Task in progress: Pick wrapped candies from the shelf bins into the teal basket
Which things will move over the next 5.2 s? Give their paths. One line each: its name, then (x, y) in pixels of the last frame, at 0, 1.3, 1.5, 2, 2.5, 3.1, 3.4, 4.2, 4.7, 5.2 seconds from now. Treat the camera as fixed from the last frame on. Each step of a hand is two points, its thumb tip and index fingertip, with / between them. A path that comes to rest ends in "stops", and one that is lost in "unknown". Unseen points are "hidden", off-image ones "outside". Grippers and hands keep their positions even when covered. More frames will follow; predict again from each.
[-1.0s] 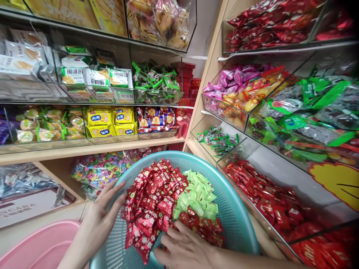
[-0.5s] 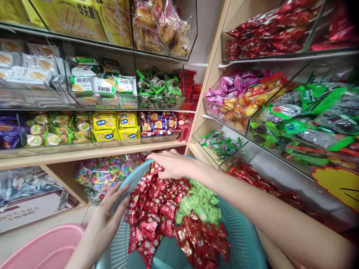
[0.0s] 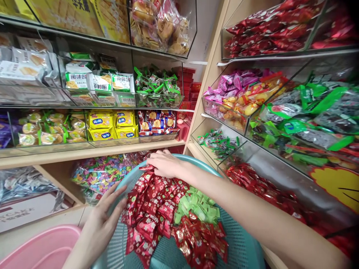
small red and gold candy: hidden hidden hidden (243, 183) (223, 233) (223, 237) stops
small red and gold candy: hidden hidden hidden hidden hidden hidden hidden hidden (242, 179) (252, 181)
right hand: (155, 169)/(150, 168) (250, 188)/(242, 190) (250, 188)/(239, 185) (245, 188)/(246, 186) (231, 244)/(221, 225) (248, 190)/(244, 191) (253, 192)/(244, 192) (246, 190)/(244, 189) (244, 188)/(240, 182) (251, 184)/(249, 180)

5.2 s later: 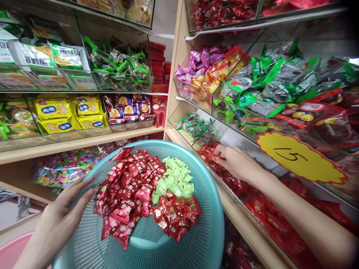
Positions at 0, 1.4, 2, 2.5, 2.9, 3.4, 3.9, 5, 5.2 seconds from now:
small red and gold candy: (218, 157) (194, 199) stops
small red and gold candy: hidden hidden hidden hidden (219, 161) (189, 187) (181, 205) stops
right hand: (216, 159)/(215, 156) (202, 194)/(197, 198) (214, 164)/(214, 165) (221, 163)/(217, 165) (222, 161)/(221, 163) (197, 185)/(199, 189) (188, 201)/(190, 205) (228, 179)/(224, 179) (229, 178)/(227, 181)

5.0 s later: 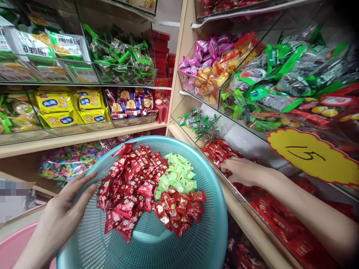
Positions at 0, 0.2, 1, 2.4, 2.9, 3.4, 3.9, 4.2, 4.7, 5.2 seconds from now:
small red and gold candy: hidden (226, 172) (194, 188) (185, 196) (185, 196) hidden hidden hidden hidden hidden
small red and gold candy: hidden hidden hidden (229, 165) (213, 168) (173, 192) stops
right hand: (232, 177)/(228, 177) (234, 176)/(231, 178) (202, 179)/(204, 184) (238, 166)/(232, 171) (221, 163)/(219, 169) (179, 188)/(179, 193) (191, 187)/(187, 191) (216, 156)/(217, 155) (219, 160)/(217, 155) (217, 156)/(216, 156)

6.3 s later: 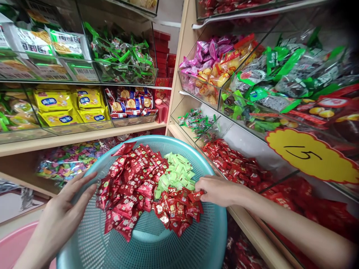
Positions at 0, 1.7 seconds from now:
right hand: (204, 197)/(201, 198) (218, 160)/(214, 156)

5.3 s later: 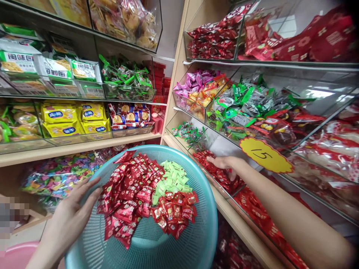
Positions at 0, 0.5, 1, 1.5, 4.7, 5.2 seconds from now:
small red and gold candy: hidden hidden hidden (207, 163) (187, 189) (188, 190)
right hand: (206, 157)/(217, 163) (212, 159)/(216, 161) (207, 166)/(202, 159) (207, 164)/(206, 164) (194, 182)/(195, 188) (195, 186)/(194, 190)

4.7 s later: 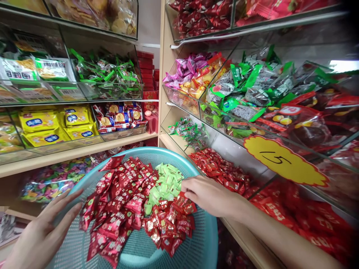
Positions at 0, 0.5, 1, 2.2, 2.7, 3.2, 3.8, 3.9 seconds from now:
right hand: (188, 193)/(190, 200) (189, 197)/(189, 201) (202, 160)/(198, 162) (150, 210)/(149, 209) (200, 162)/(197, 162) (214, 168)/(206, 166) (208, 164)/(207, 165) (208, 162)/(207, 163)

